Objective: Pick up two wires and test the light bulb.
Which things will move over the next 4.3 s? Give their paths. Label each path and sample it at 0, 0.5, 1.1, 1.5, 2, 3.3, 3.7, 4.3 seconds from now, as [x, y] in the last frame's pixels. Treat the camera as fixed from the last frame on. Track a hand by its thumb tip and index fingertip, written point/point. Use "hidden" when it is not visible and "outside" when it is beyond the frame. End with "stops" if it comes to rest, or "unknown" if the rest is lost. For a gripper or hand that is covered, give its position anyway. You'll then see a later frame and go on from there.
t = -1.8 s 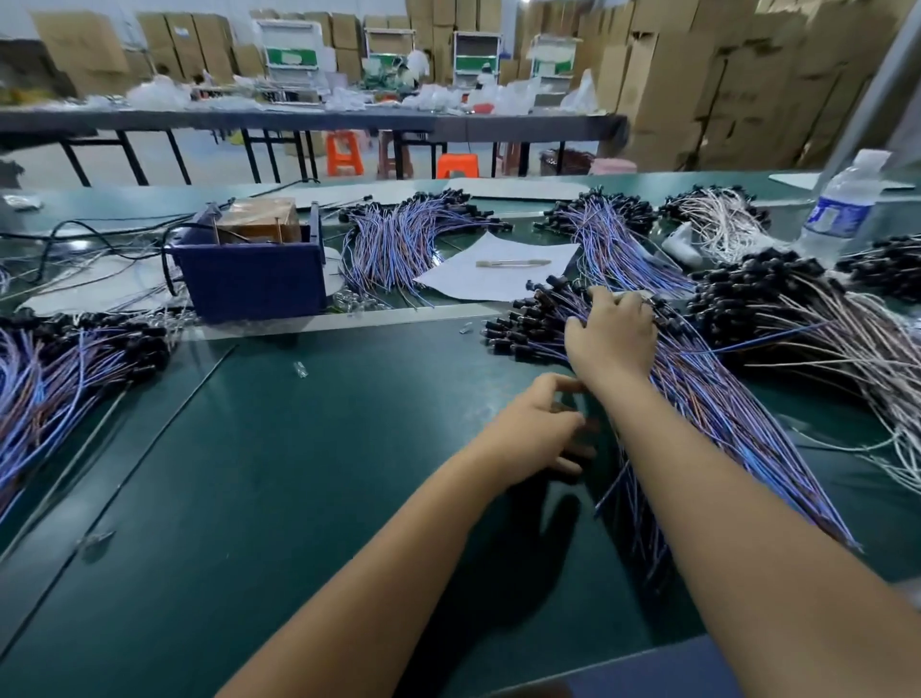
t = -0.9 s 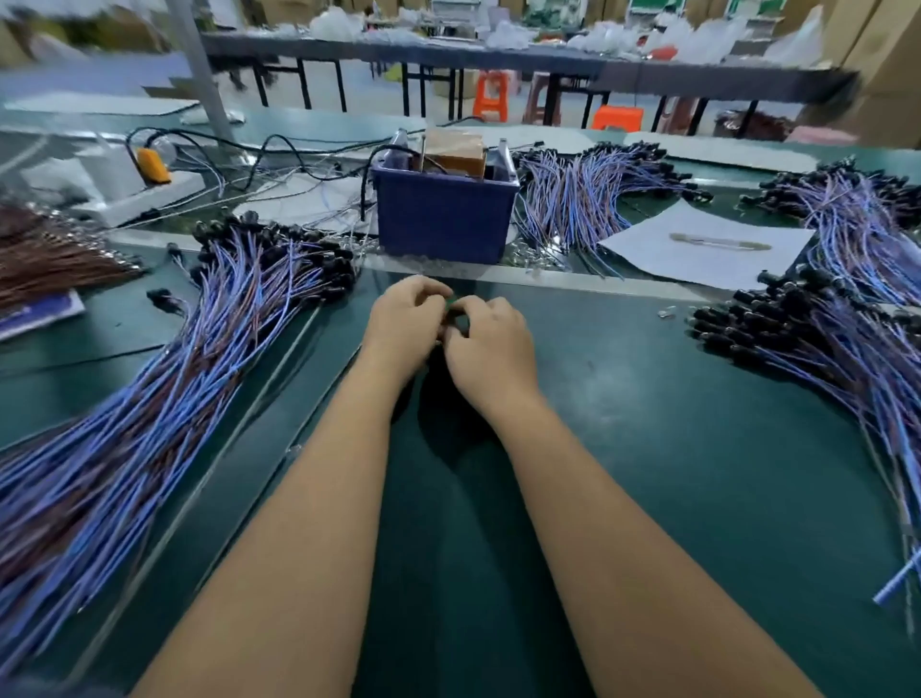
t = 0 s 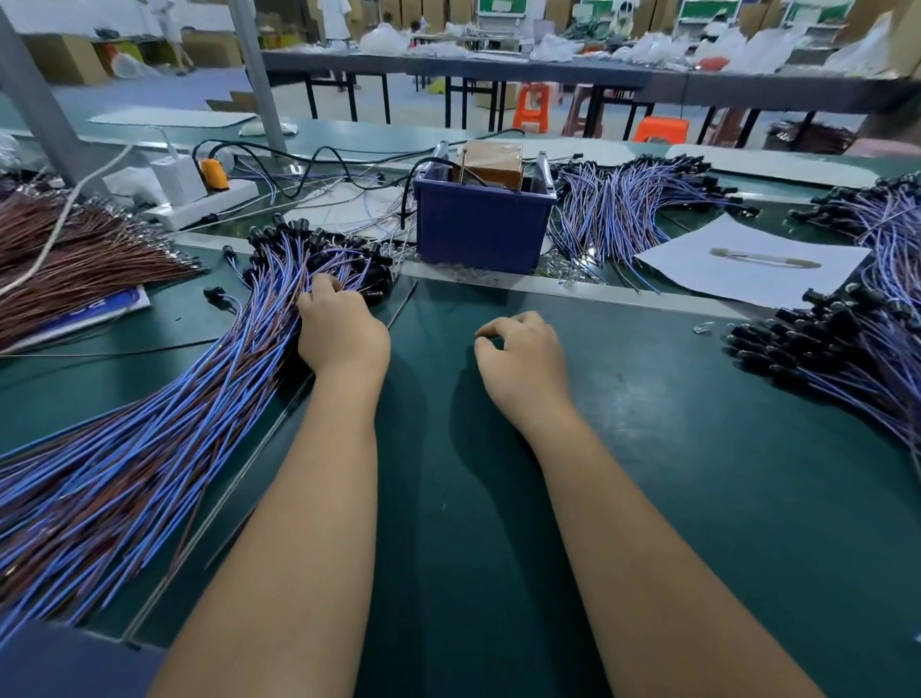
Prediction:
black bulb socket with blue and brown wires: hidden hidden [348, 284] [515, 303] [561, 382] [507, 381] stops
left hand: [347, 323]/[354, 311] [348, 307]/[351, 292] [371, 306]/[377, 289] [510, 300]/[545, 291] [576, 339]/[577, 387] [458, 293]/[472, 288] [455, 300]/[471, 293] [451, 301]/[468, 293]
right hand: [486, 336]/[474, 335] [488, 336]/[476, 336] [487, 334]/[475, 335] [534, 289]/[505, 293] [585, 284]/[565, 280] [568, 292]/[550, 281] [561, 298]/[554, 285] [556, 301]/[548, 288]

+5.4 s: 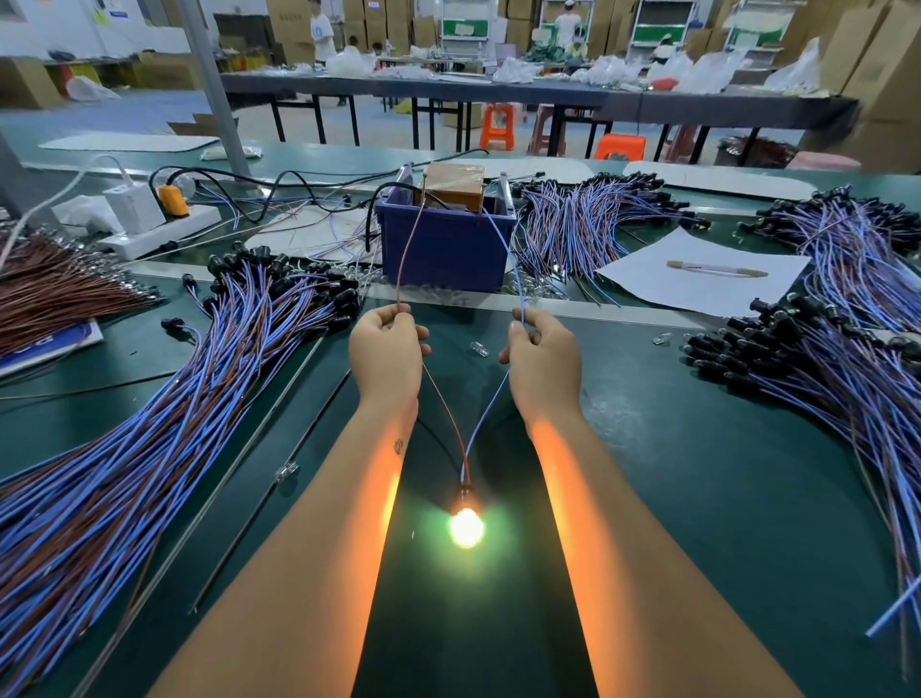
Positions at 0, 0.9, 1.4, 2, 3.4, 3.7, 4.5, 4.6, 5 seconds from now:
black bulb socket with blue and brown wires: [468, 399] [466, 400] [467, 399] [472, 381] [549, 322] [727, 374] hidden hidden hidden
left hand: [397, 324]/[410, 308] [399, 325]/[411, 309] [402, 322]/[412, 308] [450, 308]/[450, 316] [507, 362]/[511, 365] [731, 420]/[728, 420] [577, 382]/[621, 384] [497, 354]/[536, 353] [368, 345]/[362, 331]
right hand: [520, 321]/[510, 307] [515, 321]/[505, 308] [518, 320]/[509, 305] [457, 338]/[448, 306] [601, 289]/[568, 305] [715, 288]/[690, 322] [656, 350]/[655, 318] [563, 359]/[556, 332] [431, 359]/[424, 351]

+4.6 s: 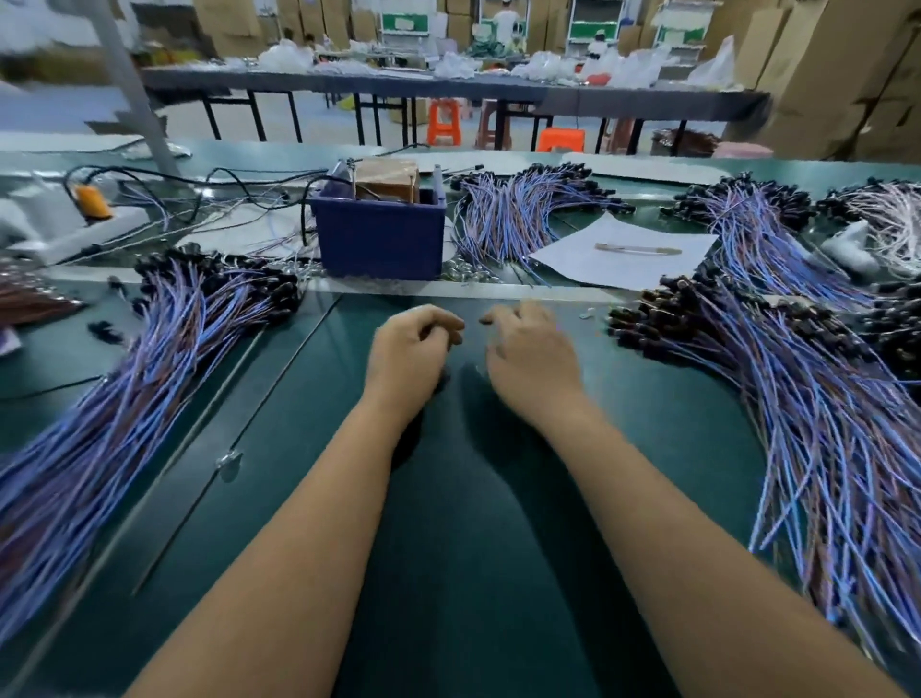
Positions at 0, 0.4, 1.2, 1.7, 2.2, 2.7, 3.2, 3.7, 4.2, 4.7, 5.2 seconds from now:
black bulb socket with blue and brown wires: hidden hidden [278, 326] [297, 293] [460, 355] [456, 356] [423, 353] [414, 372] [416, 374] [413, 375] [407, 373]
left hand: [432, 335]/[467, 331] [309, 336]/[303, 324] [285, 330]/[285, 317] [327, 278]/[333, 274] [476, 327]/[468, 376] [405, 304]/[416, 324] [397, 302]/[408, 306] [362, 298]/[371, 296] [371, 305]/[382, 309] [368, 302]/[378, 306] [368, 298]/[378, 301]
right hand: [495, 336]/[489, 312] [372, 345]/[365, 338] [375, 346]/[365, 350] [397, 326]/[373, 327] [468, 289]/[431, 296] [437, 300]/[414, 307] [403, 315]/[388, 319] [441, 298]/[424, 302] stops

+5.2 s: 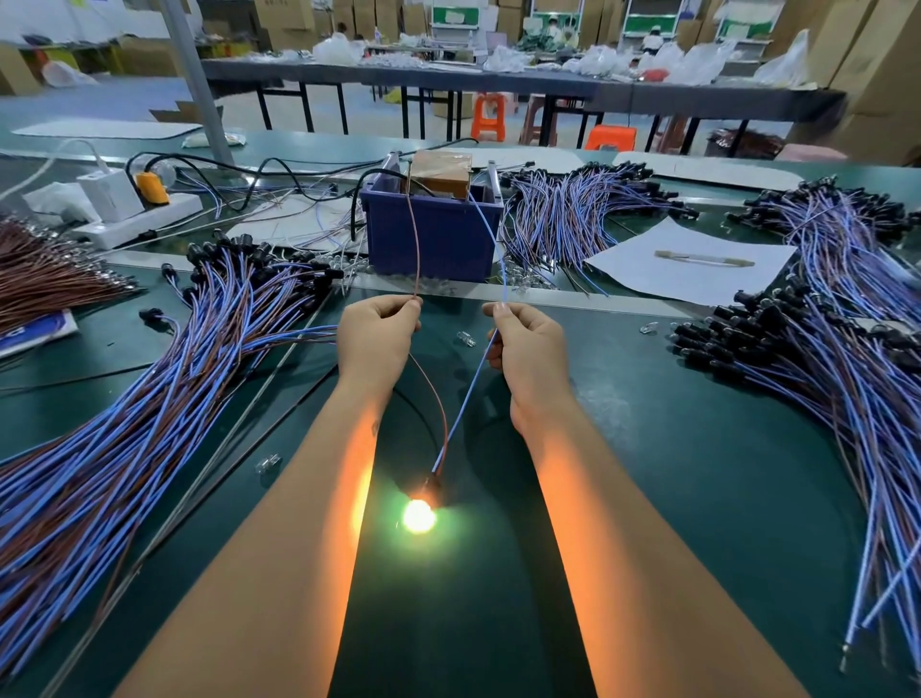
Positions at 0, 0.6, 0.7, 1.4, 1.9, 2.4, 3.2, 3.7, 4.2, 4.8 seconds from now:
black bulb socket with blue and brown wires: [453, 381] [456, 380] [456, 381] [462, 367] [453, 330] [513, 308] [905, 429] hidden hidden hidden
black bulb socket with blue and brown wires: hidden hidden hidden hidden hidden hidden hidden hidden [341, 326] [442, 335]
left hand: [417, 299]/[427, 304] [416, 300]/[428, 305] [415, 300]/[427, 305] [447, 299]/[465, 295] [410, 282]/[411, 288] [467, 301]/[470, 306] [878, 513]/[883, 448] [519, 348]/[559, 345] [363, 329]/[368, 311] [513, 309]/[559, 323]
right hand: [498, 306]/[480, 307] [500, 307]/[481, 308] [501, 307]/[482, 309] [446, 322]/[437, 303] [413, 342]/[417, 288] [594, 289]/[569, 298] [879, 367]/[865, 354] [563, 333]/[562, 299] [460, 343]/[454, 328] [514, 283]/[467, 302]

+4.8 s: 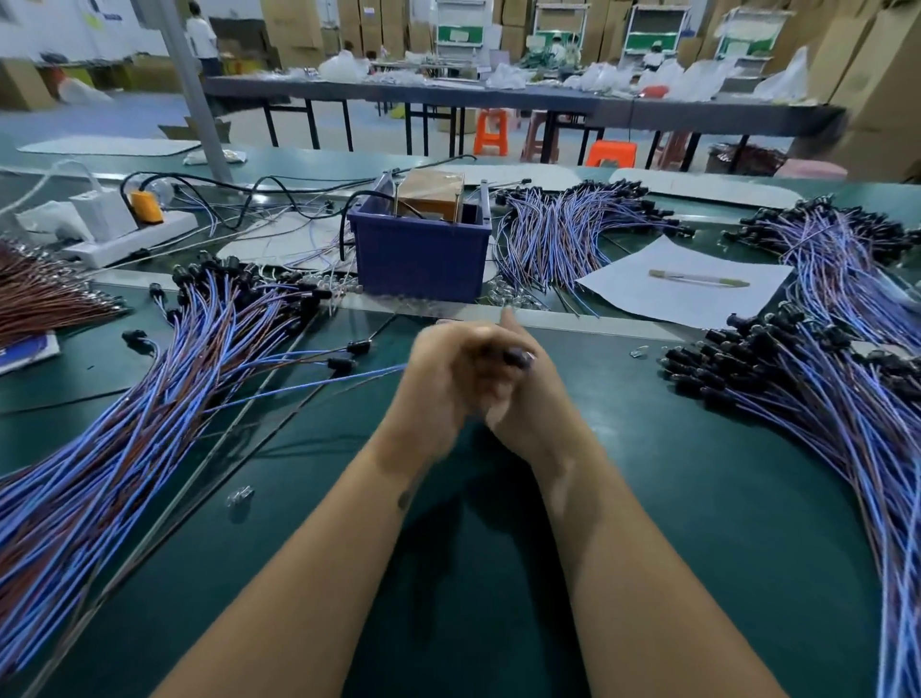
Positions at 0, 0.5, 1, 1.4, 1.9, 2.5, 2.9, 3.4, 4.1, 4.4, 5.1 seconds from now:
black bulb socket with blue and brown wires: [417, 366] [523, 393] [458, 372] [458, 383] [451, 390] [428, 402] [430, 401] [430, 403] [433, 406] [434, 408] [445, 389]
left hand: [490, 338]/[537, 354] [453, 330]/[484, 359] [443, 335]/[438, 311] [454, 338]/[463, 326] [455, 341]/[466, 332] [388, 316]/[397, 310] [383, 319]/[391, 312] [379, 320]/[387, 313] [387, 325]/[393, 315] [388, 326]/[394, 315] [440, 333]/[444, 318]
right hand: [497, 308]/[447, 330] [504, 318]/[504, 314] [450, 338]/[449, 332] [455, 337]/[444, 339] [470, 329]/[459, 336] [466, 334]/[456, 313] [474, 329]/[464, 309] [483, 330]/[473, 309] [487, 329]/[479, 306] [488, 327]/[480, 306] [450, 342]/[432, 316]

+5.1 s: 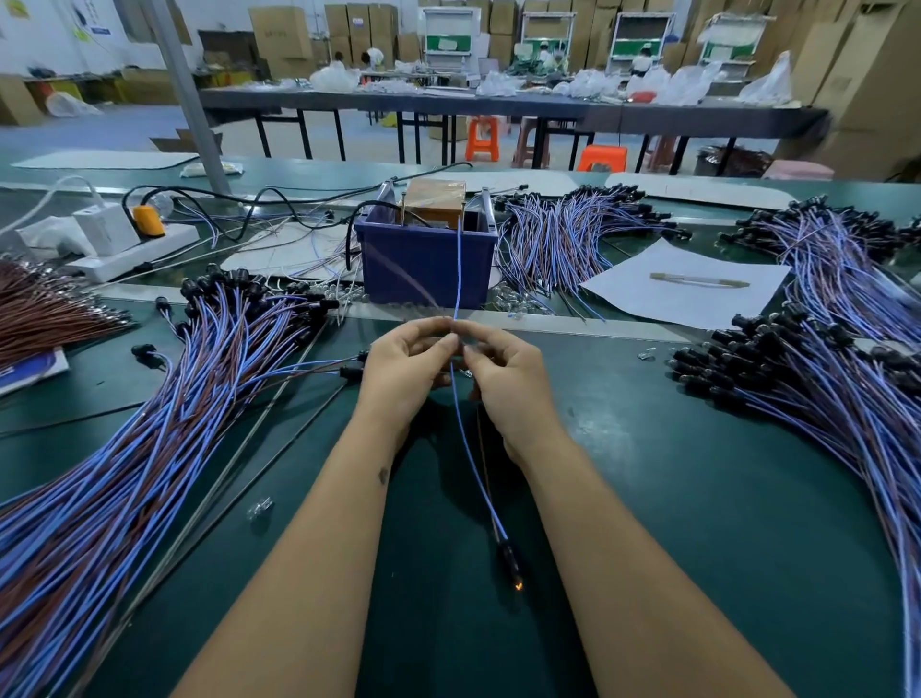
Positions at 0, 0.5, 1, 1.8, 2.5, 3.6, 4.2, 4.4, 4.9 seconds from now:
black bulb socket with blue and brown wires: [459, 396] [462, 393] [482, 329] [821, 434] hidden hidden hidden hidden hidden
black bulb socket with blue and brown wires: hidden hidden hidden hidden hidden [395, 365] [522, 364] [469, 377] [416, 396]
left hand: [452, 340]/[456, 324] [434, 323]/[435, 322] [412, 325]/[401, 328] [809, 452]/[838, 451] [548, 395]/[571, 385] [474, 319]/[513, 336] [472, 335]/[494, 376] [427, 322]/[457, 334] [416, 317]/[440, 318]
right hand: [463, 348]/[445, 323] [456, 364]/[437, 327] [510, 318]/[490, 306] [797, 332]/[787, 367] [589, 344]/[600, 313] [491, 322]/[448, 340] [512, 331]/[492, 329] [468, 350]/[447, 355] [413, 391]/[406, 400]

